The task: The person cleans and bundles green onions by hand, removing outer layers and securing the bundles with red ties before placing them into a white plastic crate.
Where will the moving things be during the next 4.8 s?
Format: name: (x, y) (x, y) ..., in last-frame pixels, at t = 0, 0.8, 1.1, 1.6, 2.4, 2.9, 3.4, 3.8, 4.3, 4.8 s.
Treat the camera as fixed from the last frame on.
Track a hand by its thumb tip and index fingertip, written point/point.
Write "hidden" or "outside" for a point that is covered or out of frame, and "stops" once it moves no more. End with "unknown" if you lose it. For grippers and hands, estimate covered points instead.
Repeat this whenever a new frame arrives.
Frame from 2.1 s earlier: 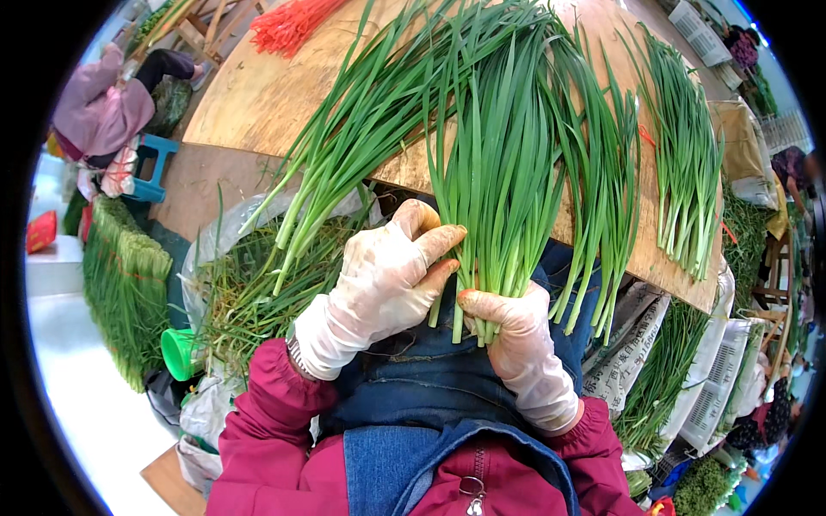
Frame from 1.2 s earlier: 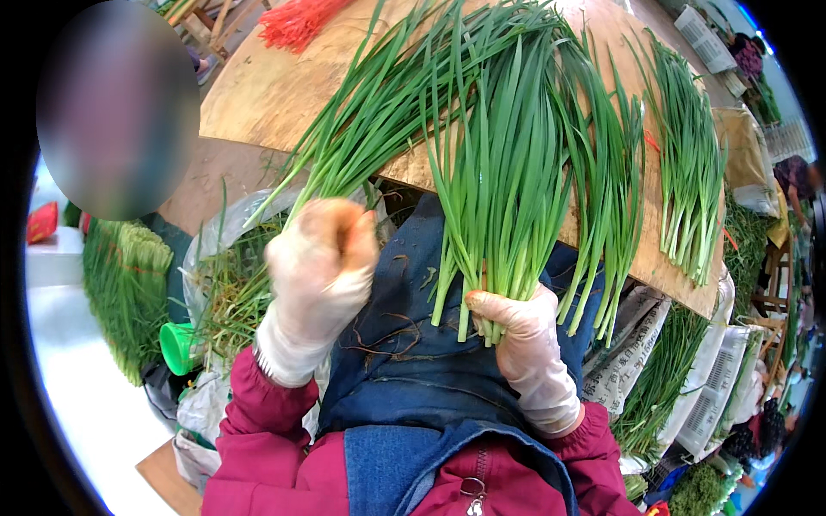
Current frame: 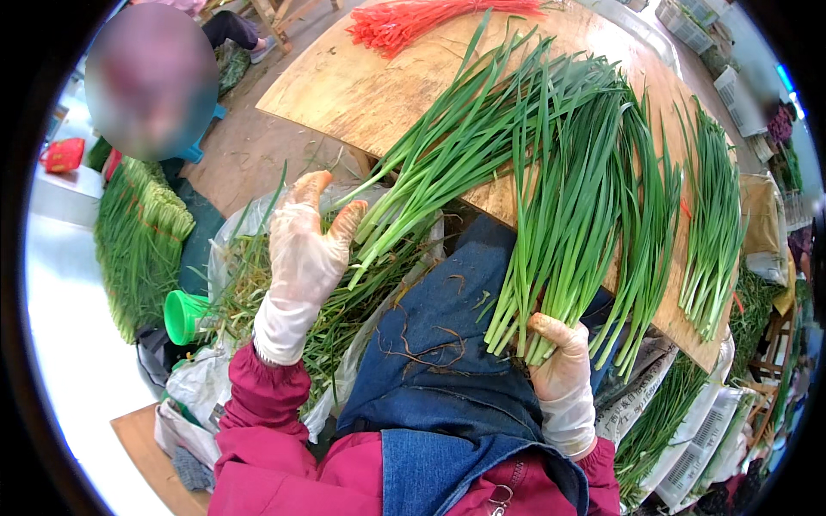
large bunch of cleaned green onions: (568, 213) (574, 217) (573, 228) (577, 223) (572, 225) (568, 224) (574, 228) stops
loose handful of green onions: (452, 148) (512, 193) (515, 215) (513, 219) (502, 207) (491, 186) stops
single green onion leaf: hidden hidden hidden hidden hidden hidden hidden (533, 264) (385, 332) hidden
left hand: (360, 201)/(321, 170) (510, 326)/(507, 272) (495, 315)/(500, 288) (504, 328)/(504, 300) (503, 293)/(500, 291) (507, 291)/(495, 280) (516, 293)/(505, 297) (507, 284)/(492, 244) (241, 345)/(245, 345) (450, 305)/(439, 294)
right hand: (540, 321)/(537, 288) (533, 314)/(519, 286) (533, 320)/(519, 297) (523, 312)/(519, 301) (509, 315)/(510, 303) (512, 317)/(515, 301) (514, 316)/(515, 301) (522, 314)/(519, 306) (528, 316)/(523, 291) (527, 316)/(511, 284)

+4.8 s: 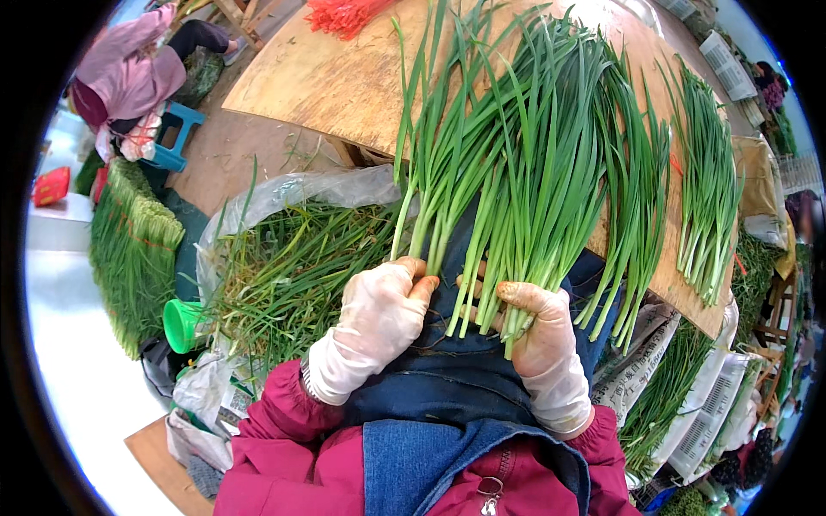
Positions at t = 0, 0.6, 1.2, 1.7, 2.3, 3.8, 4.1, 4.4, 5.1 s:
large bunch of cleaned green onions: (555, 191) (551, 186) (544, 172) (552, 174) (547, 167) (596, 184) (592, 190) (585, 187) (503, 192)
loose handful of green onions: (454, 155) (454, 155) (508, 174) hidden hidden hidden hidden hidden hidden
left hand: (430, 283)/(418, 273) (377, 237)/(369, 220) (503, 318)/(506, 259) (448, 160)/(450, 195) (226, 289)/(199, 280) (565, 243)/(556, 251) (569, 250)/(547, 272) (530, 230)/(524, 249) (497, 277)/(487, 251)
right hand: (509, 289)/(492, 256) (516, 287)/(493, 254) (518, 278)/(506, 252) (528, 287)/(504, 260) (518, 288)/(494, 261) (608, 264)/(573, 261) (594, 268)/(543, 248) (564, 273)/(522, 248) (451, 354)/(421, 330)

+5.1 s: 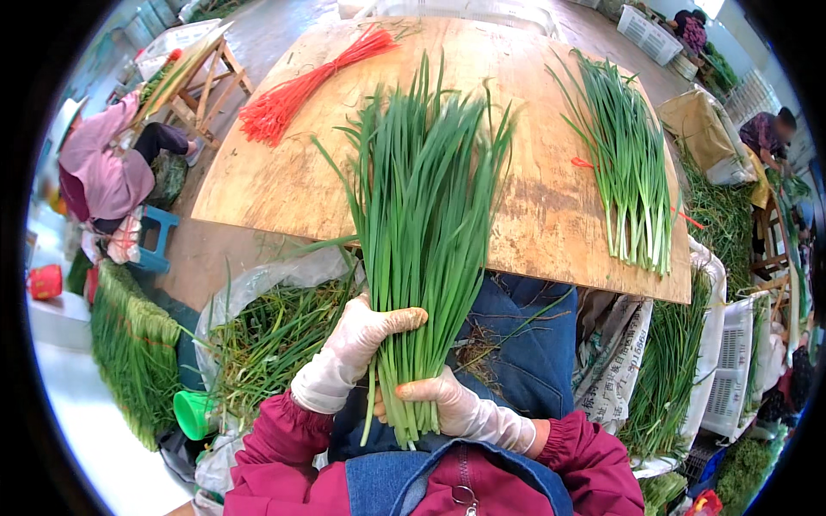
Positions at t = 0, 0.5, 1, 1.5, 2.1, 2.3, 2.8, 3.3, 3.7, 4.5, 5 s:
large bunch of cleaned green onions: (416, 245) (417, 252) (517, 33) (520, 69) (647, 89) (673, 135) (647, 178) (629, 181) stops
left hand: (423, 317)/(419, 298) (401, 298)/(405, 272) (546, 106)/(507, 36) (528, 145)/(507, 95) (659, 63)/(654, 73) (688, 86)/(682, 108) (670, 154)/(635, 170) (613, 135)/(599, 140) (598, 122)/(603, 114) (590, 189)/(587, 172) (552, 216)/(553, 204)
right hand: (403, 389)/(380, 375) (465, 265)/(454, 265) (492, 32)/(529, 15) (503, 102)/(525, 71) (639, 37)/(634, 47) (684, 82)/(678, 91) (664, 148)/(658, 159) (656, 162)/(657, 186) (660, 155)/(668, 178) (629, 150)/(650, 159) (661, 149)/(658, 162)

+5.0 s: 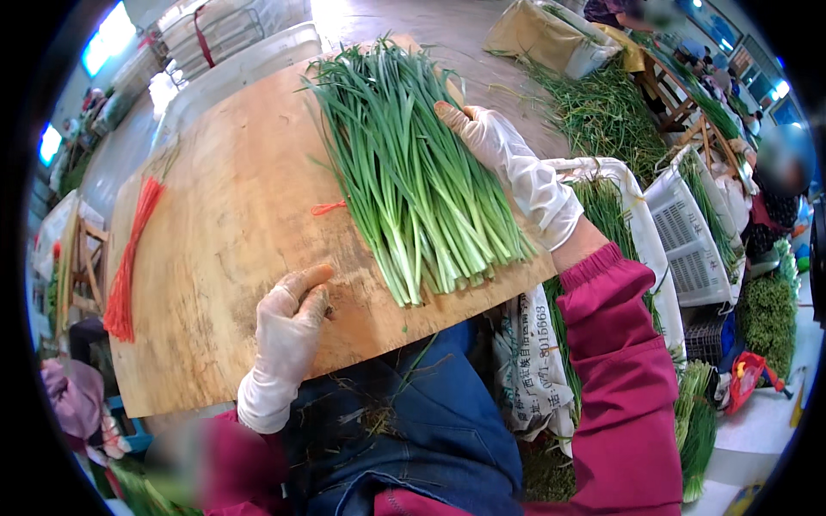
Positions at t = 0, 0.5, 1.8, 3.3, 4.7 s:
bunch of untrimmed green onions: hidden hidden (603, 316) (593, 283) (149, 364)
left hand: (323, 292)/(326, 271) (389, 223)/(419, 197) (473, 367)/(490, 363) (573, 290)/(581, 300) (275, 508)/(237, 496)
right hand: (437, 108)/(462, 114) (407, 151)/(433, 122) (611, 381)/(629, 372) (646, 312)/(641, 314) (230, 476)/(205, 451)

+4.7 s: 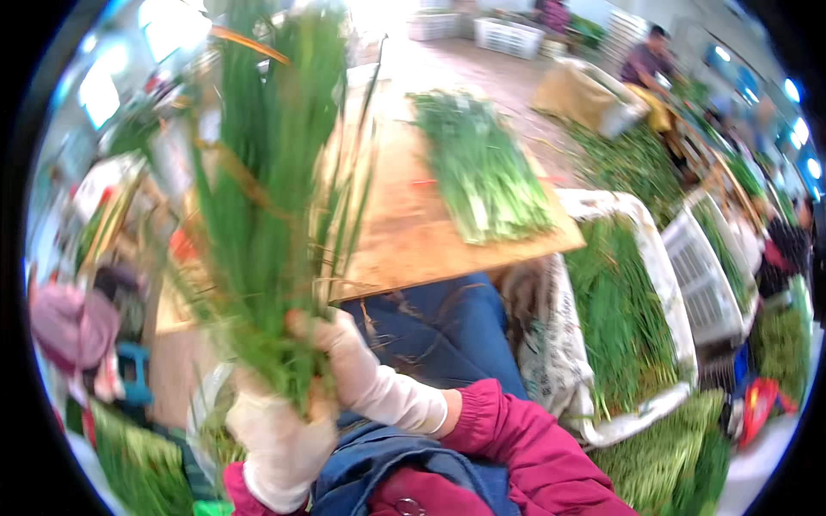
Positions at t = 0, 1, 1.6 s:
bunch of untrimmed green onions: (274, 206) (294, 296) (296, 301)
left hand: (311, 389)/(281, 358) (280, 395)/(250, 363) (317, 415)/(311, 412)
right hand: (289, 328)/(265, 315) (342, 366)/(324, 362) (341, 363)/(327, 358)

